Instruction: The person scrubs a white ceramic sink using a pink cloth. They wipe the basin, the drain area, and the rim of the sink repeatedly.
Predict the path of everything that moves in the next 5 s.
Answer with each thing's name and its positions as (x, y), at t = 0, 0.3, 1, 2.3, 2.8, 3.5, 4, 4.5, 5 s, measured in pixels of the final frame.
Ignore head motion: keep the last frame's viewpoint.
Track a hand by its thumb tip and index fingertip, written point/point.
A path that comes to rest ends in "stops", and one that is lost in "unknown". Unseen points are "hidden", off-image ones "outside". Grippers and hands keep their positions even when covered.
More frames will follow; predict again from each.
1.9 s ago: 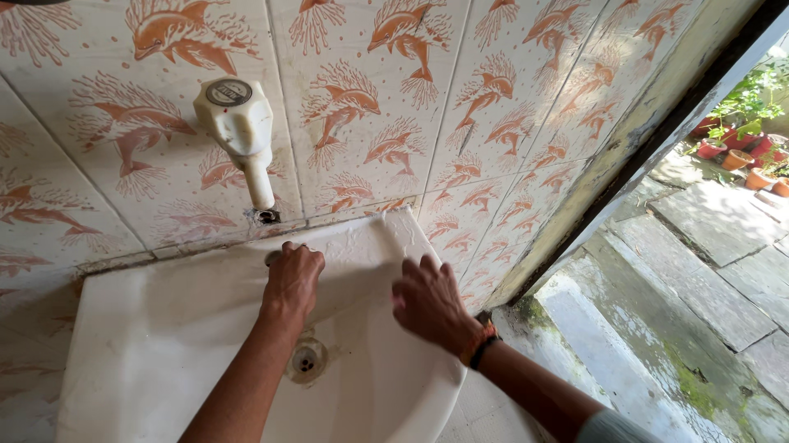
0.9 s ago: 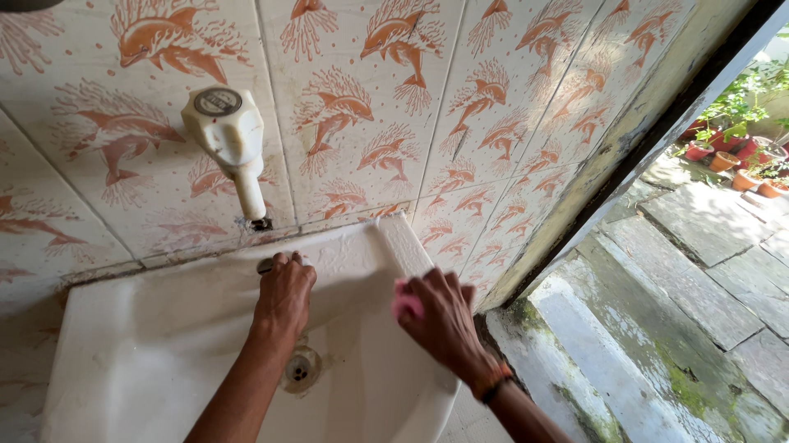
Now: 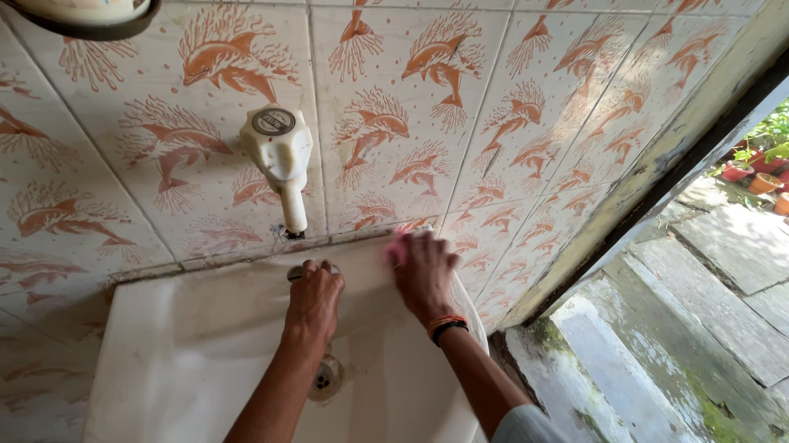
pink cloth: (401, 246) (411, 261) (361, 305) (402, 341) (414, 281) (407, 367) (415, 326) (423, 285) (418, 295)
left hand: (317, 302)/(332, 293) (319, 302)/(325, 281) (233, 346)/(236, 312) (258, 347)/(239, 304) stops
right hand: (391, 255)/(401, 244) (407, 272)/(416, 255) (372, 314)/(367, 289) (410, 341)/(404, 331) (411, 312)/(405, 300) (417, 357)/(417, 347) (415, 343)/(414, 332) (418, 318)/(414, 302) (407, 313)/(414, 306)

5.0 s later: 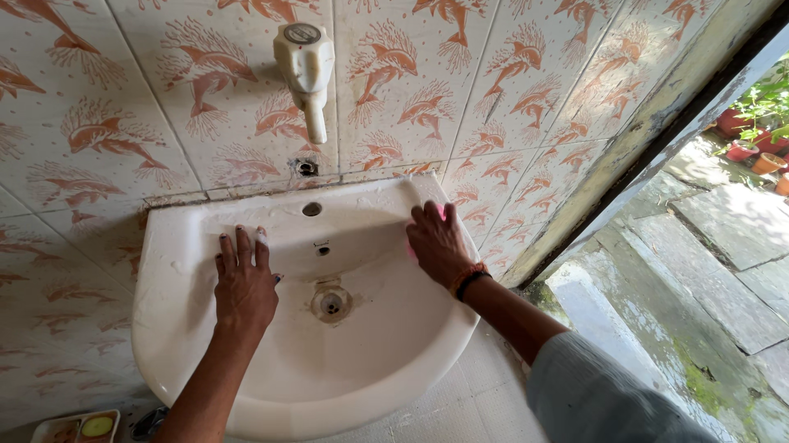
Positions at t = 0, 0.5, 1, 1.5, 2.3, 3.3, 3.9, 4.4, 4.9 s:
pink cloth: (425, 231) (418, 228) (425, 220) (427, 244) (359, 333) (364, 308) (376, 278) (376, 337) (405, 303)
left hand: (278, 275)/(258, 233) (279, 277)/(258, 233) (280, 280)/(258, 236) (282, 280)/(262, 236) (218, 291)/(175, 253) (209, 294)/(172, 261) (210, 293)/(173, 260) (211, 314)/(170, 277) (202, 333)/(171, 286)
right hand: (415, 247)/(421, 241) (415, 243)/(405, 232) (418, 252)/(414, 242) (423, 277)/(424, 275) (372, 337)/(361, 322) (376, 312)/(364, 294) (384, 275)/(377, 267) (381, 326)/(387, 317) (407, 297)/(407, 289)

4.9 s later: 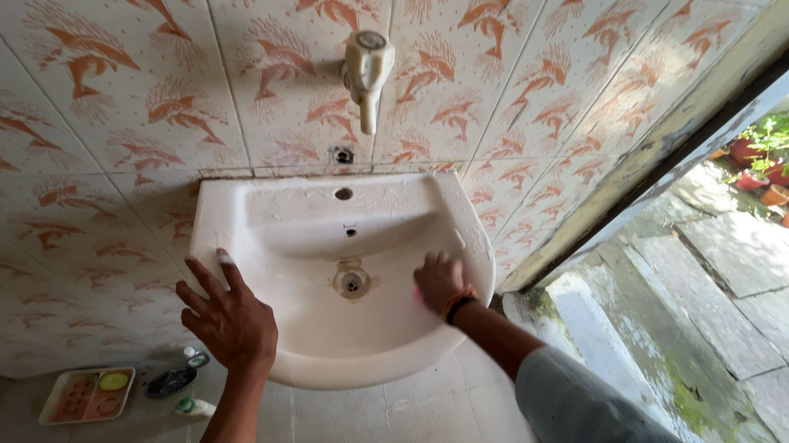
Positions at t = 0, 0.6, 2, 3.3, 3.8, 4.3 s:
pink cloth: (423, 293) (464, 264) (448, 233) (470, 235) stops
left hand: (240, 299)/(218, 252) (242, 302)/(219, 255) (243, 303)/(223, 261) (373, 312)/(362, 329) (397, 317)/(386, 332) (421, 337)/(399, 345)
right hand: (425, 288)/(426, 280) (439, 287)/(441, 278) (448, 258)/(443, 240) (475, 239)/(468, 227) (480, 234)/(475, 222) (477, 240)/(471, 225)

